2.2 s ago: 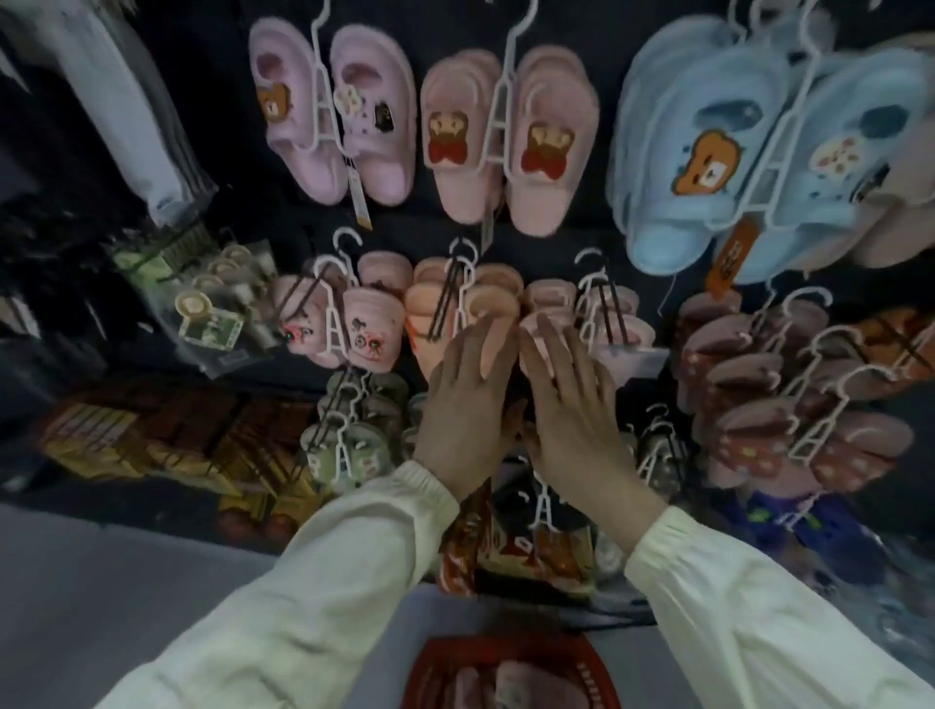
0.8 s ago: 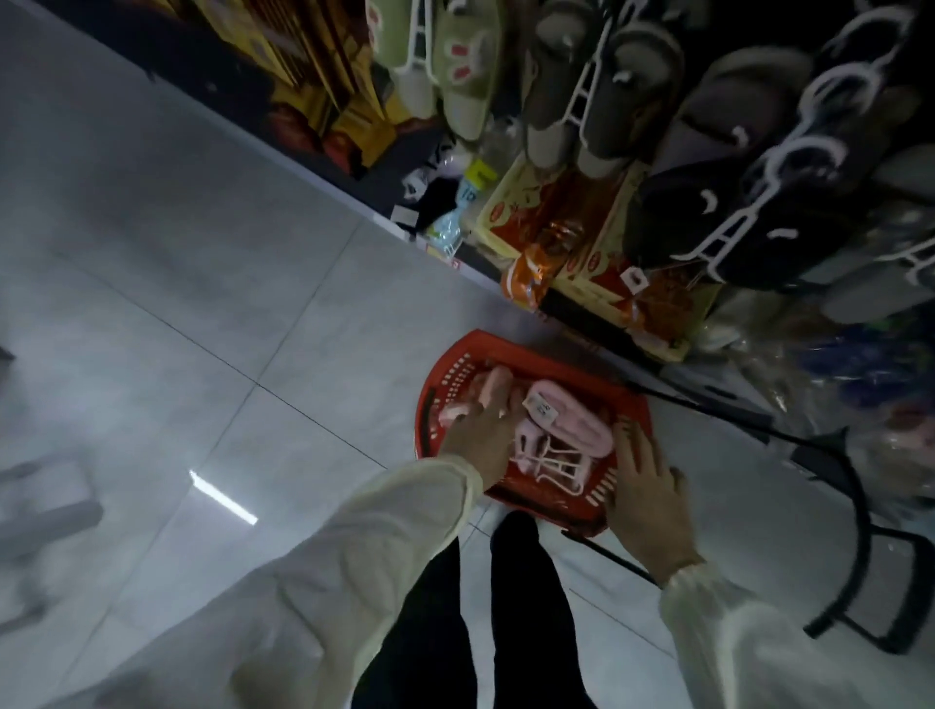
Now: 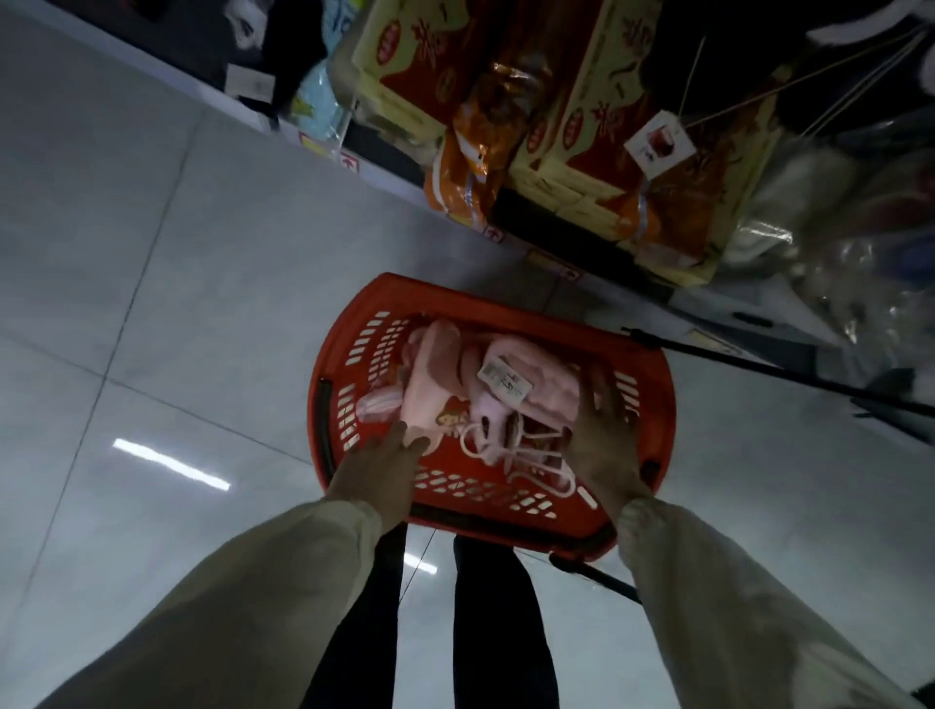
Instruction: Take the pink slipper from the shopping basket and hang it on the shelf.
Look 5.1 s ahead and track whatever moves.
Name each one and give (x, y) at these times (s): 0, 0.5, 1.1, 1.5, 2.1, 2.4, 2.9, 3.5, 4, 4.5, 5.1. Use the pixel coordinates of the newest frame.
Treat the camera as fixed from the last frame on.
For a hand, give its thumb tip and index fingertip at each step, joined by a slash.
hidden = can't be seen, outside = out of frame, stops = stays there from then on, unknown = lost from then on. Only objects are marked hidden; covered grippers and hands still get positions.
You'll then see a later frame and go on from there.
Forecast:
pink slipper with girl and red bow: (532, 380) (515, 374) (457, 491) (461, 485) (462, 454) (488, 438) (489, 463) (498, 458) (533, 481) (492, 505) (568, 426)
pink slipper with girl and red bow: hidden (572, 368) (572, 368) (572, 368) (569, 382) (586, 381) (598, 384) (686, 413) (739, 437) (582, 496) (451, 546)
left hand: (413, 475)/(427, 434) (426, 441)/(438, 393) (488, 472)/(453, 410) (439, 468)/(437, 418) (467, 466)/(468, 392) (488, 466)/(508, 377) (487, 472)/(491, 373) (492, 482)/(506, 399) (466, 438)/(481, 407) (440, 481)/(445, 418) (453, 527)/(464, 450)
right hand: (563, 438)/(581, 377) (514, 415)/(535, 413) (415, 528)/(440, 485) (481, 470)/(488, 444) (550, 403)/(553, 384) (588, 423)/(585, 388) (601, 418)/(592, 391) (493, 506)/(521, 399) (546, 494)/(569, 413) (514, 514)/(518, 446) (572, 462)/(618, 422)

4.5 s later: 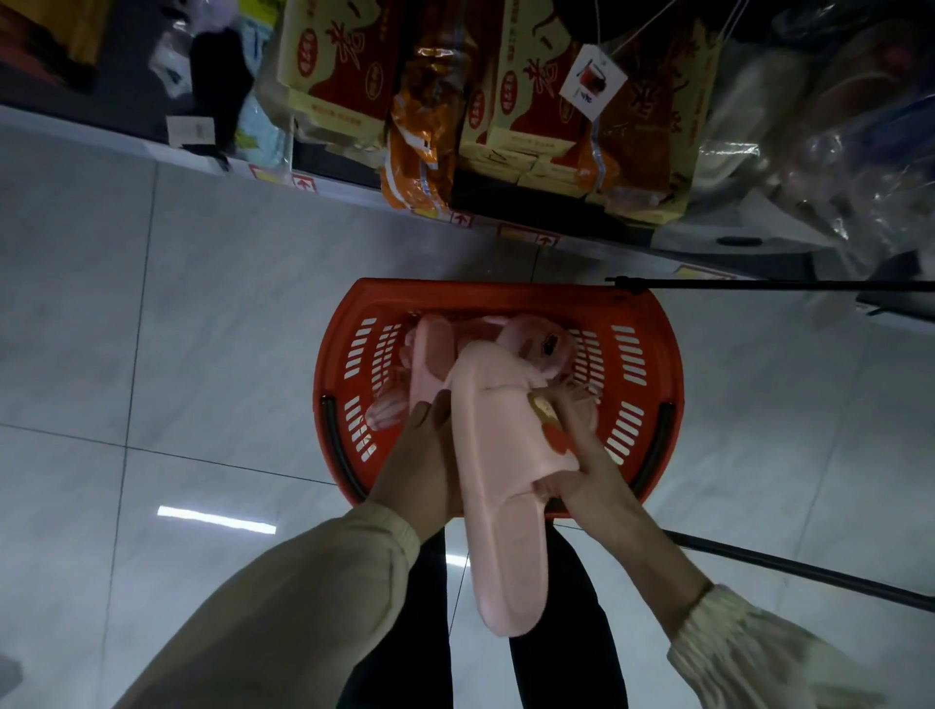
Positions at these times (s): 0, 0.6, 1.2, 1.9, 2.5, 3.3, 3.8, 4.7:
pink slipper with girl and red bow: (504, 475) (568, 385) (585, 401) (472, 480) (434, 455) (398, 532) outside hidden
pink slipper with girl and red bow: (517, 405) (416, 494) (398, 480) (354, 446) (303, 375) hidden hidden hidden
white plastic slipper hanger: (533, 395) (533, 395) (533, 395) (533, 395) (535, 390) (678, 641) hidden hidden
left hand: (454, 466)/(446, 405) (478, 509)/(473, 432) (453, 505)/(447, 421) (449, 507)/(448, 437) (419, 473)/(405, 413) (359, 545)/(335, 438) outside unknown
right hand: (530, 479)/(516, 411) (580, 419)/(617, 370) (549, 419)/(627, 376) (482, 500)/(494, 436) (510, 410)/(510, 419) (644, 549)/(631, 511) outside unknown

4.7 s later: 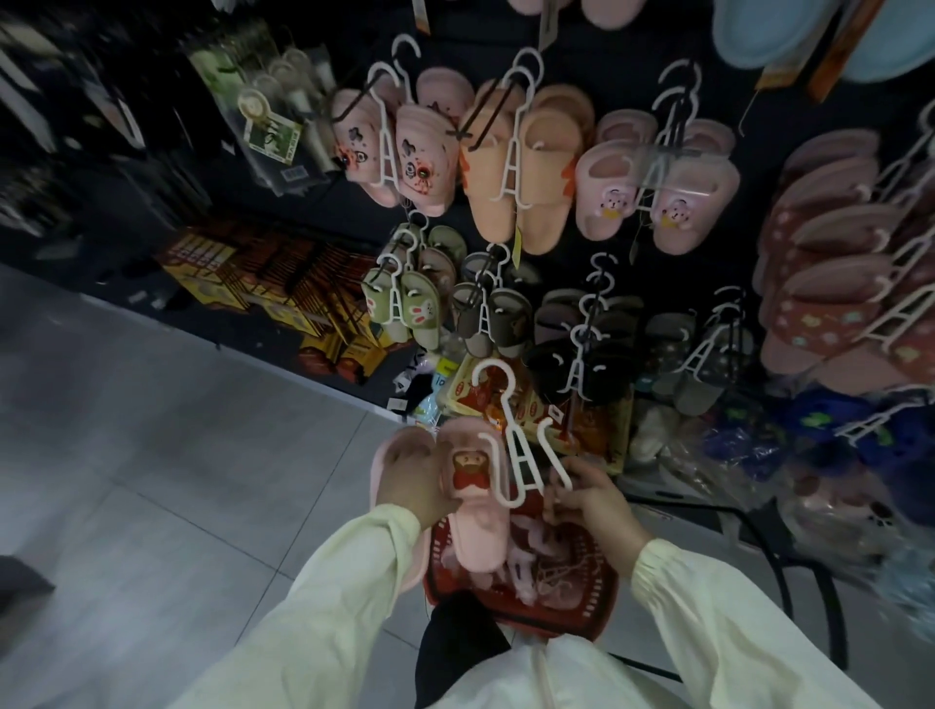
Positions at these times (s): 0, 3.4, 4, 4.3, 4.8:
pink slipper with girl and red bow: (475, 493) (692, 499) (637, 502) (670, 370) (560, 219)
pink slipper with girl and red bow: (403, 497) (482, 481) (441, 464) (430, 428) (353, 313)
white plastic slipper hanger: (517, 443) (606, 368) (565, 376) (573, 390) (437, 252)
left hand: (462, 496)/(450, 442) (546, 504)/(518, 230) (554, 522)/(510, 322) (510, 527)/(516, 330) (418, 406)/(415, 235)
right hand: (557, 499)/(550, 487) (688, 336)/(665, 406) (637, 353)/(621, 432) (695, 259)/(667, 301) (538, 176)/(541, 111)

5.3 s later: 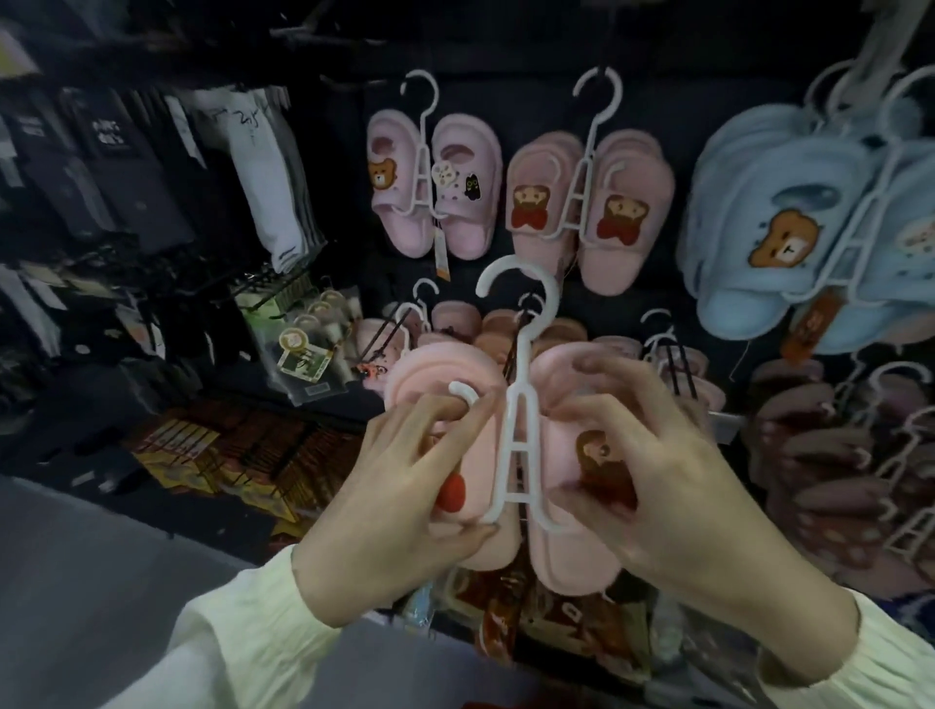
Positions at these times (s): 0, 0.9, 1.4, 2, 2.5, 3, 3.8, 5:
pink slipper with girl and red bow: (581, 468) (648, 249) (637, 239) (635, 236) (645, 217) (613, 304) stops
pink slipper with girl and red bow: (453, 446) (511, 231) (521, 218) (524, 217) (535, 213) (569, 303) stops
white plastic slipper hanger: (520, 409) (565, 191) (571, 180) (569, 181) (569, 186) (569, 186) hidden hidden
left hand: (493, 526)/(493, 387) (533, 298)/(553, 189) (545, 271)/(561, 188) (550, 274)/(559, 180) (573, 308)/(568, 207) (573, 395)/(580, 306) (623, 650)/(625, 576) outside
right hand: (550, 494)/(551, 412) (595, 317)/(619, 214) (596, 284)/(612, 202) (580, 281)/(606, 198) (579, 298)/(608, 219) (586, 398)/(606, 319) (670, 682)/(658, 578) outside

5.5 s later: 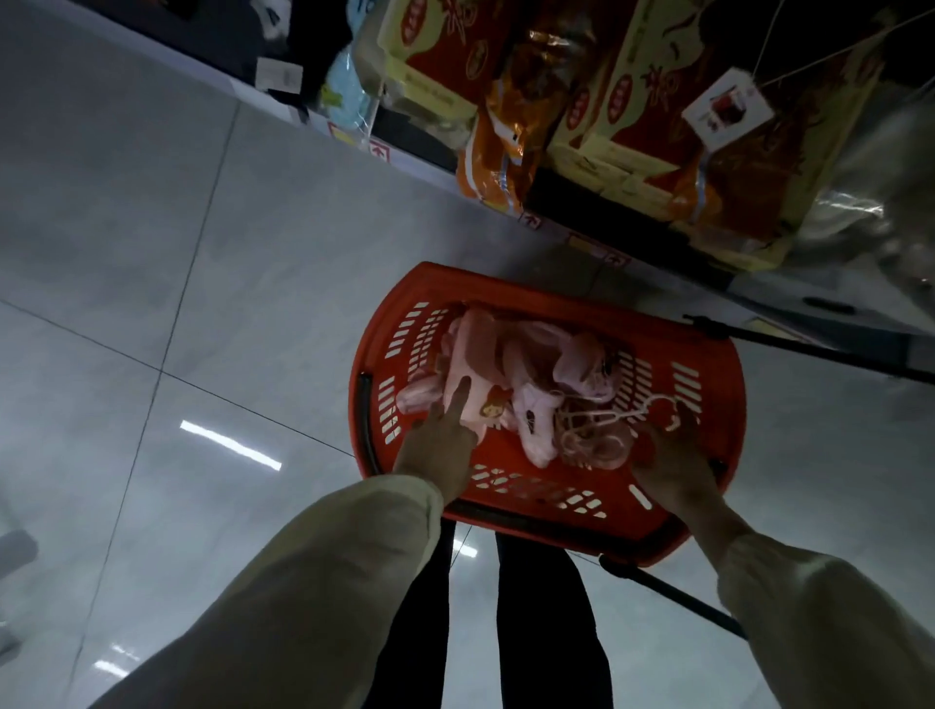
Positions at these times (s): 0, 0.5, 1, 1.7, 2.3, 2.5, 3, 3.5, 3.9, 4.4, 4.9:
pink slipper with girl and red bow: (473, 370) (472, 364) (472, 396) (461, 464) (597, 676) outside hidden hidden hidden hidden hidden
pink slipper with girl, red bow and label: (419, 395) (419, 395) (419, 395) (405, 419) (398, 486) hidden hidden hidden hidden hidden hidden
white plastic slipper hanger: (602, 420) (590, 434) (587, 448) (644, 456) (777, 525) (833, 528) hidden hidden hidden hidden hidden
left hand: (475, 451)/(478, 436) (480, 445)/(486, 421) (474, 474)/(477, 442) (485, 574)/(516, 455) unknown
right hand: (630, 452)/(628, 419) (591, 457)/(600, 466) (616, 513)/(611, 518) (636, 585)/(614, 558) outside outside unknown

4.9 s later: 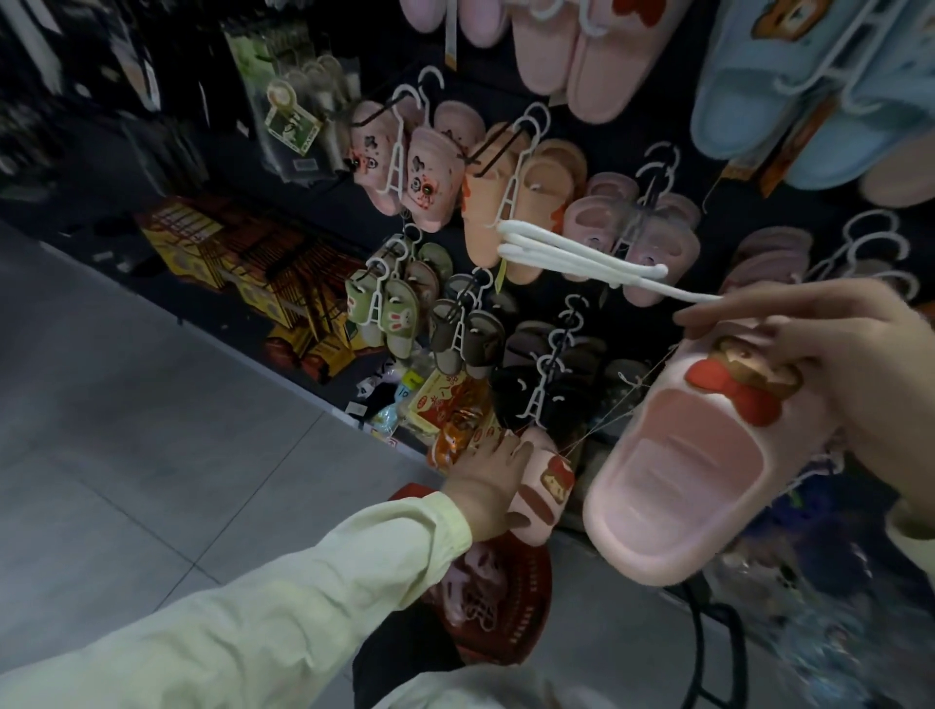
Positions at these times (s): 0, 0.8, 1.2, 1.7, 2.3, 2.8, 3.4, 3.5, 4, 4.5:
pink slipper with girl and red bow: (709, 453) (757, 491) (731, 502) (695, 524) (628, 555) (615, 547) (633, 495) (628, 492) (636, 496) (616, 514)
pink slipper with girl, red bow and label: (538, 487) (505, 516) (488, 497) (448, 519) (472, 552) (466, 545) (491, 532) (499, 532) (512, 498) (497, 487)
white plastic slipper hanger: (592, 260) (612, 282) (610, 314) (563, 324) (458, 375) (416, 357) (464, 343) (467, 339) (500, 321) (514, 296)
left hand: (525, 516)/(529, 439) (495, 509)/(531, 464) (475, 456)/(516, 424) (451, 477)/(480, 483) (480, 457)/(486, 472) (489, 425)/(489, 441) (504, 410)/(500, 415) (504, 416)/(511, 414) (549, 525)/(551, 398) (564, 527)/(567, 407)
right hand: (765, 361)/(686, 323) (821, 396)/(736, 353) (760, 386)/(712, 377) (661, 419)/(640, 374) (525, 534)/(512, 406) (501, 584)/(487, 417) (531, 530)/(519, 431) (533, 520)/(523, 422) (531, 487)/(531, 373) (593, 415)/(561, 362)

